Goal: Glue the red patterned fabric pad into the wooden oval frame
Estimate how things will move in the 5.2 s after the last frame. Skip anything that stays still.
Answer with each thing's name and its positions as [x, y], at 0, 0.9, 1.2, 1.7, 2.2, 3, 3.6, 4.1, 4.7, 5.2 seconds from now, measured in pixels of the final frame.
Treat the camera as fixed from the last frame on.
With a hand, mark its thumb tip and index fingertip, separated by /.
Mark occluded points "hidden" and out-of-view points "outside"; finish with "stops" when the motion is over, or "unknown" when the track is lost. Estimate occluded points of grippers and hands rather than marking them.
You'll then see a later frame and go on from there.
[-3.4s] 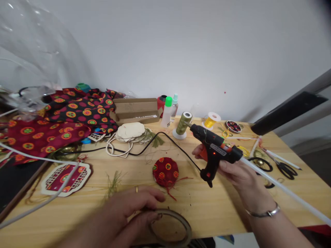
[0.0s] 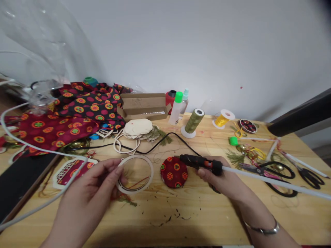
black hot glue gun: [203, 164] [196, 165] [196, 165] [200, 164] [207, 163] [207, 166] [212, 167] [217, 179] [225, 178] [219, 183]
wooden oval ring frame: [134, 174] [137, 180] [145, 184] [146, 184] [146, 184] [164, 187] [172, 192] stops
left hand: [124, 167]/[126, 165] [124, 178]/[123, 175] [132, 181]/[131, 179] [132, 181]/[132, 179] [134, 181]/[132, 179] [150, 183]/[153, 181] [158, 186]/[166, 179] stops
right hand: [195, 170]/[203, 176] [188, 171]/[197, 176] [187, 171]/[197, 177] [191, 170]/[199, 176] [200, 168]/[208, 175] [199, 171]/[207, 178] [205, 172]/[214, 179] [209, 186]/[217, 190] [216, 184]/[223, 191] [212, 188]/[219, 194]

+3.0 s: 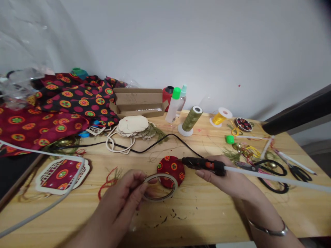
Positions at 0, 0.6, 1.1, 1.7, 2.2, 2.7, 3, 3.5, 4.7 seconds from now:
black hot glue gun: [204, 165] [210, 166] [215, 178] [222, 177] [216, 182] [223, 183] [219, 190] [215, 195] [221, 191]
wooden oval ring frame: [160, 187] [169, 192] [169, 193] [170, 193] [170, 193] [170, 193] [172, 197] [176, 212] [175, 209]
left hand: [146, 184]/[149, 182] [154, 187]/[162, 179] [154, 188]/[162, 178] [154, 187]/[162, 179] [154, 189]/[162, 179] [153, 188]/[162, 179] [149, 197]/[164, 189] [153, 209]/[169, 194] [152, 209]/[167, 195]
right hand: [197, 171]/[204, 177] [203, 172]/[211, 178] [206, 186]/[214, 189] [214, 184]/[220, 190] [210, 188]/[216, 194] [218, 190]/[218, 177] [215, 199]/[218, 199] [211, 205]/[217, 209] [215, 201]/[215, 187]

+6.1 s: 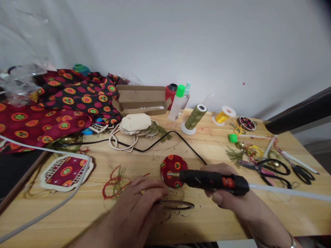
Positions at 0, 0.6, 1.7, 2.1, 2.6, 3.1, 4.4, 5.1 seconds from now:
black hot glue gun: [214, 181] [255, 163] [202, 161] [214, 152] [206, 152] [205, 153] [207, 154] [203, 159]
wooden oval ring frame: [175, 205] [180, 200] [171, 182] [174, 170] stops
left hand: [153, 204]/[168, 196] [158, 197]/[167, 199] [158, 179]/[160, 183] [163, 167]/[162, 167] [166, 165]/[163, 161] [167, 163]/[166, 159] [170, 176]/[165, 151] [173, 179]/[168, 145]
right hand: [212, 196]/[204, 176] [270, 166]/[238, 169] [194, 165]/[205, 176] [200, 155]/[201, 159] [195, 160]/[196, 159] [194, 160]/[197, 160] [195, 162]/[194, 159] [192, 170]/[191, 164]

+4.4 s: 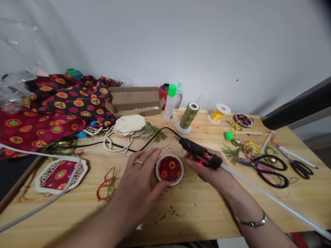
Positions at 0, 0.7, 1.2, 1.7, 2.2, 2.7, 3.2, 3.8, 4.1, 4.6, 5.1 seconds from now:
black hot glue gun: [201, 153] [197, 158] [195, 158] [196, 157] [203, 173] [215, 173] [216, 162] [229, 159] stops
wooden oval ring frame: [170, 170] [169, 170] [169, 170] [170, 170] [168, 170] [169, 170] [169, 170] [168, 171] [168, 171] [166, 164] [171, 149]
red patterned fabric pad: [170, 169] [169, 170] [169, 170] [170, 170] [168, 169] [169, 169] [169, 169] [168, 171] [168, 170] [167, 163] [171, 149]
left hand: [164, 176]/[158, 151] [167, 179]/[161, 146] [166, 178]/[161, 147] [164, 178]/[162, 149] [163, 174]/[160, 146] [161, 172]/[160, 146] [160, 173]/[161, 148] [133, 188]/[137, 183] [121, 187]/[128, 172] [154, 171]/[145, 145] [165, 146]/[173, 142]
right hand: [188, 161]/[188, 158] [185, 169]/[185, 163] [185, 169]/[184, 161] [185, 167]/[183, 162] [195, 181]/[200, 178] [218, 166]/[213, 169] [219, 163]/[200, 149] [163, 188]/[169, 151] [164, 185]/[169, 151] [162, 176]/[178, 140] [176, 151]/[177, 125]

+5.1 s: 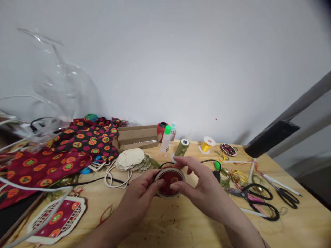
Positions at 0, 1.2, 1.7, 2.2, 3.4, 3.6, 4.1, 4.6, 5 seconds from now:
wooden oval ring frame: [170, 182] [164, 191] [168, 183] [167, 181] [167, 186] [166, 189] [164, 195] [166, 191] [168, 183]
red patterned fabric pad: [170, 182] [164, 191] [168, 183] [167, 181] [167, 185] [166, 189] [164, 195] [166, 191] [168, 183]
left hand: [165, 179]/[171, 175] [157, 186]/[167, 177] [160, 182]/[166, 172] [161, 182]/[167, 176] [157, 182]/[163, 171] [160, 183]/[162, 172] [162, 184]/[164, 185] [157, 176]/[163, 174] [164, 184]/[168, 176]
right hand: [174, 183]/[174, 161] [172, 178]/[169, 185] [175, 169]/[174, 174] [175, 169]/[174, 174] [171, 171]/[171, 177] [169, 176]/[169, 182] [166, 182]/[167, 188] [167, 175]/[172, 182] [173, 169]/[174, 175]

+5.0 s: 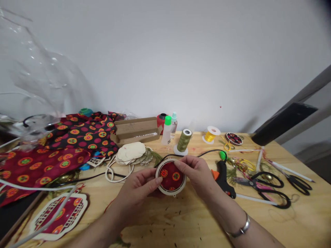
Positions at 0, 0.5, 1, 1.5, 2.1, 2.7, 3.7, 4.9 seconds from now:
wooden oval ring frame: [171, 176] [168, 173] [171, 173] [170, 175] [167, 170] [169, 171] [168, 174] [164, 167]
red patterned fabric pad: [171, 176] [168, 173] [171, 173] [170, 174] [168, 171] [169, 172] [167, 175] [164, 168]
left hand: [166, 178]/[170, 169] [163, 175]/[167, 165] [165, 179]/[169, 169] [165, 182]/[168, 178] [161, 178]/[168, 169] [160, 180]/[164, 165] [159, 179]/[162, 166] [154, 166]/[153, 162]
right hand: [174, 161]/[177, 168] [180, 153]/[171, 166] [177, 158]/[175, 164] [177, 160]/[176, 167] [177, 160]/[175, 160] [175, 167]/[175, 166] [172, 169]/[169, 171] [172, 167]/[171, 160]

